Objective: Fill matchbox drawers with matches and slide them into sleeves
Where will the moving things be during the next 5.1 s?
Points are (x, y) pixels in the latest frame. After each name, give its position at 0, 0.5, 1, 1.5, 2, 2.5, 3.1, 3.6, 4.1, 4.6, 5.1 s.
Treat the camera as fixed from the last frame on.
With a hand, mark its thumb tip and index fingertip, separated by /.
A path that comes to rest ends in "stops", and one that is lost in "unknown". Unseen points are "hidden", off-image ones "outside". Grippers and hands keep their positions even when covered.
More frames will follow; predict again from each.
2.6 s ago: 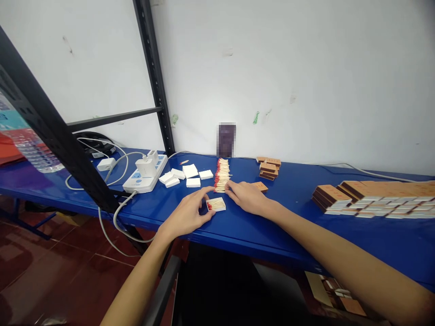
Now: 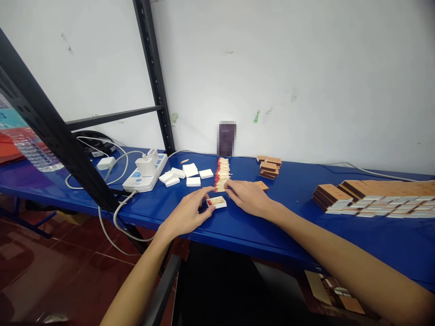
right hand: (226, 189)/(226, 191) (227, 190)/(227, 193) (225, 192)/(225, 194) (226, 199)/(227, 201) (226, 191)/(228, 193) (224, 195)/(222, 196) (227, 191)/(228, 194) (223, 202)/(222, 203) (227, 190)/(228, 192) (224, 198)/(225, 201) (227, 189)/(228, 190)

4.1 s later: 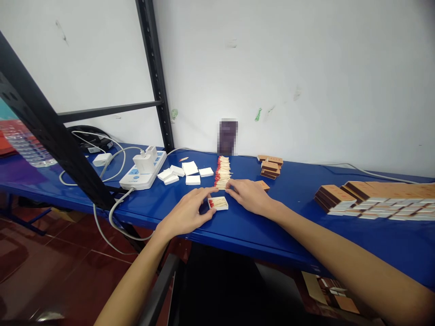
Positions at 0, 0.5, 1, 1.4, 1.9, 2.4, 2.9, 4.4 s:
right hand: (227, 189)/(229, 191) (224, 197)/(225, 200) (228, 188)/(228, 189) (227, 190)/(228, 192) (228, 197)/(227, 199) (225, 194)/(225, 197) (228, 191)/(228, 196) (227, 192)/(223, 193)

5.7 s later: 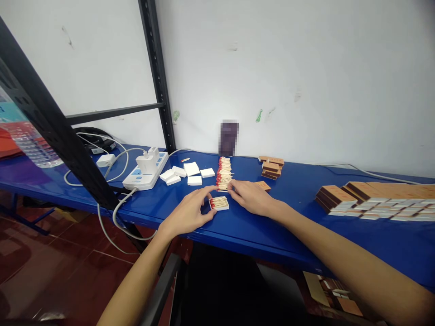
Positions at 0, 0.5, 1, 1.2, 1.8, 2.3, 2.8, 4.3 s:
brown matchbox sleeve: (262, 187) (262, 187) (262, 187) (262, 187) (263, 197) (263, 206) (248, 203) (236, 206)
left hand: (215, 211)/(221, 188) (215, 210)/(221, 193) (215, 210)/(223, 200) (216, 210)/(223, 199) (216, 207)/(224, 195) (215, 208)/(223, 196) (218, 208)/(227, 202) (219, 209)/(228, 203)
right hand: (229, 190)/(230, 193) (226, 199)/(225, 202) (225, 199)/(222, 202) (225, 199)/(223, 199) (246, 197)/(239, 194) (268, 215)/(257, 202) (244, 212)/(239, 195) (237, 212)/(230, 196)

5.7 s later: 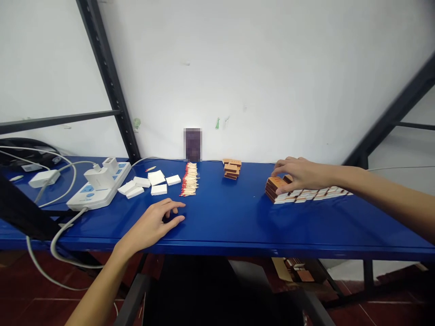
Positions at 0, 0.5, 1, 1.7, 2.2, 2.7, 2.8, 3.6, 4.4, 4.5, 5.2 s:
white matchbox drawer: (159, 189) (159, 189) (158, 189) (163, 199) (173, 209) (185, 220) stops
brown matchbox sleeve: (231, 167) (231, 167) (231, 167) (226, 166) (223, 176) (219, 189) stops
red-tipped match: hidden hidden hidden hidden hidden (189, 198) (189, 197) hidden (185, 222) (185, 222) hidden
left hand: (184, 216)/(187, 207) (184, 215)/(186, 207) (176, 207)/(176, 194) (167, 206)/(173, 194) (175, 207)/(186, 202) (186, 225)/(186, 214) (185, 223)/(186, 211) (160, 211)/(174, 205) (171, 202)/(172, 209) (173, 206)/(172, 214) (179, 216)/(175, 216)
right hand: (274, 192)/(273, 180) (276, 198)/(267, 194) (263, 195)/(248, 178) (225, 175)/(222, 173) (203, 195)/(203, 194) (196, 197)/(198, 199) (197, 197)/(199, 199) (196, 197)/(195, 197) (195, 197)/(192, 197) stops

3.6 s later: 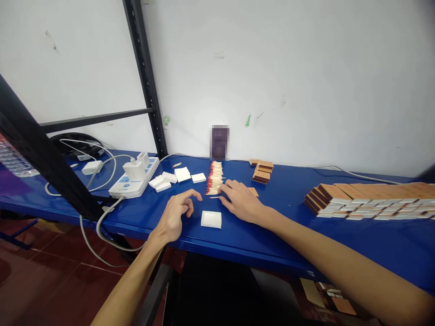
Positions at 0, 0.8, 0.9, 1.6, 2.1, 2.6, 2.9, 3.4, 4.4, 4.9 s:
white matchbox drawer: (211, 219) (211, 219) (211, 219) (212, 219) (212, 215) (210, 211) stops
left hand: (188, 207)/(201, 203) (199, 199)/(199, 206) (201, 203)/(198, 211) (206, 214)/(201, 214) (210, 221)/(209, 211) (207, 219)/(208, 208) (208, 218)/(208, 208) (206, 217)/(208, 206) (208, 216)/(209, 207) (208, 216)/(207, 209)

